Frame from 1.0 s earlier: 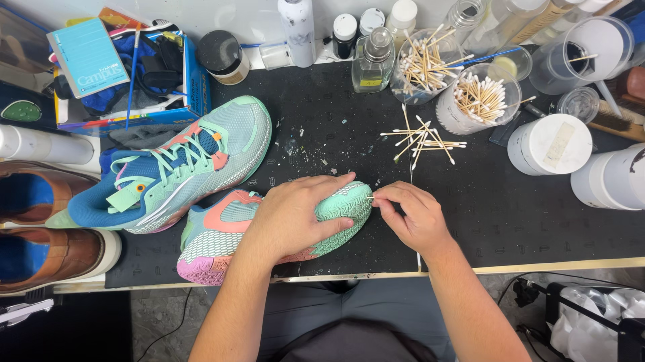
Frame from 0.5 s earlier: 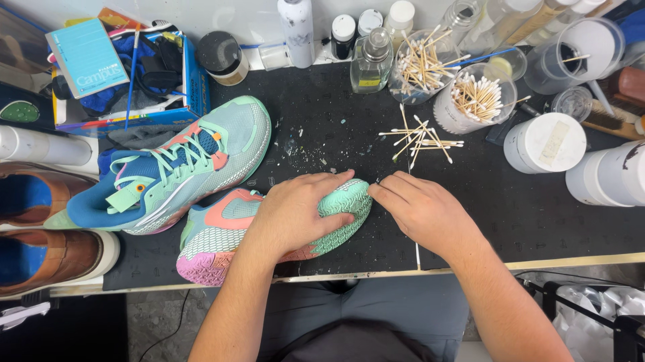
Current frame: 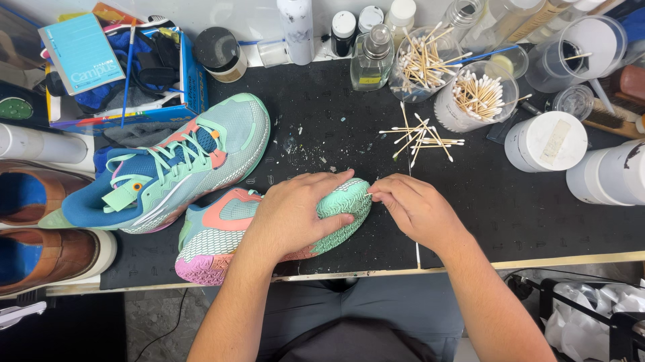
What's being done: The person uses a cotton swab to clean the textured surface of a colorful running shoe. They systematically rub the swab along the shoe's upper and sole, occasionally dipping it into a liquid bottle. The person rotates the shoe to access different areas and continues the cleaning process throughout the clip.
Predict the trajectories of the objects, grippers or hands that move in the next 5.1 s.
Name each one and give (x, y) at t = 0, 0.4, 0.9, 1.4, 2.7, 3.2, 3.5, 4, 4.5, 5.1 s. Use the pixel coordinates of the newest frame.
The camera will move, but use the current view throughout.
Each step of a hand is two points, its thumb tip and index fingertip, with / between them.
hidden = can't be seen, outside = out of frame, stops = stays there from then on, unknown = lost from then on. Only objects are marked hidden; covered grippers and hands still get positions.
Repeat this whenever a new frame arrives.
mint and pink running shoe: (269, 233) (268, 233) (269, 232) (269, 234) (284, 231) (368, 189) (326, 153) (314, 149) (311, 144) (307, 146)
mint running shoe with blue lining: (168, 171) (168, 171) (168, 171) (168, 171) (168, 171) (168, 171) (178, 173) (180, 175) (204, 194) (204, 194)
wooden cotton swab: (372, 194) (371, 191) (376, 193) (402, 171) hidden hidden hidden hidden hidden hidden
left hand: (352, 222)/(349, 171) (351, 221)/(349, 171) (352, 220)/(350, 171) (341, 208)/(338, 188) (319, 235)/(328, 185) (268, 200)/(250, 151) (213, 184)/(186, 155) (209, 209)/(159, 165) (254, 245)/(203, 199) (315, 209)/(288, 163)
right hand: (379, 196)/(373, 189) (381, 198)/(373, 188) (383, 194)/(381, 188) (403, 175)/(404, 172) (366, 203)/(357, 173) (413, 228)/(418, 195) (366, 196)/(370, 170) (344, 197)/(349, 164) (339, 198)/(346, 161) (379, 187)/(386, 168)

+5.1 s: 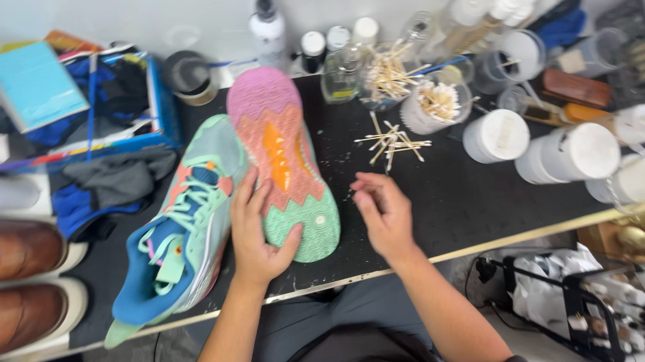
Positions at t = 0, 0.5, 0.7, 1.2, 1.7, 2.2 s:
wooden cotton swab: hidden hidden hidden (395, 78) (372, 43) (346, 187)
right hand: (356, 194)/(359, 176) (398, 164)/(388, 155) (391, 168)/(391, 164) (384, 69)/(377, 60) (369, 41)/(367, 28) (340, 189)/(349, 169)

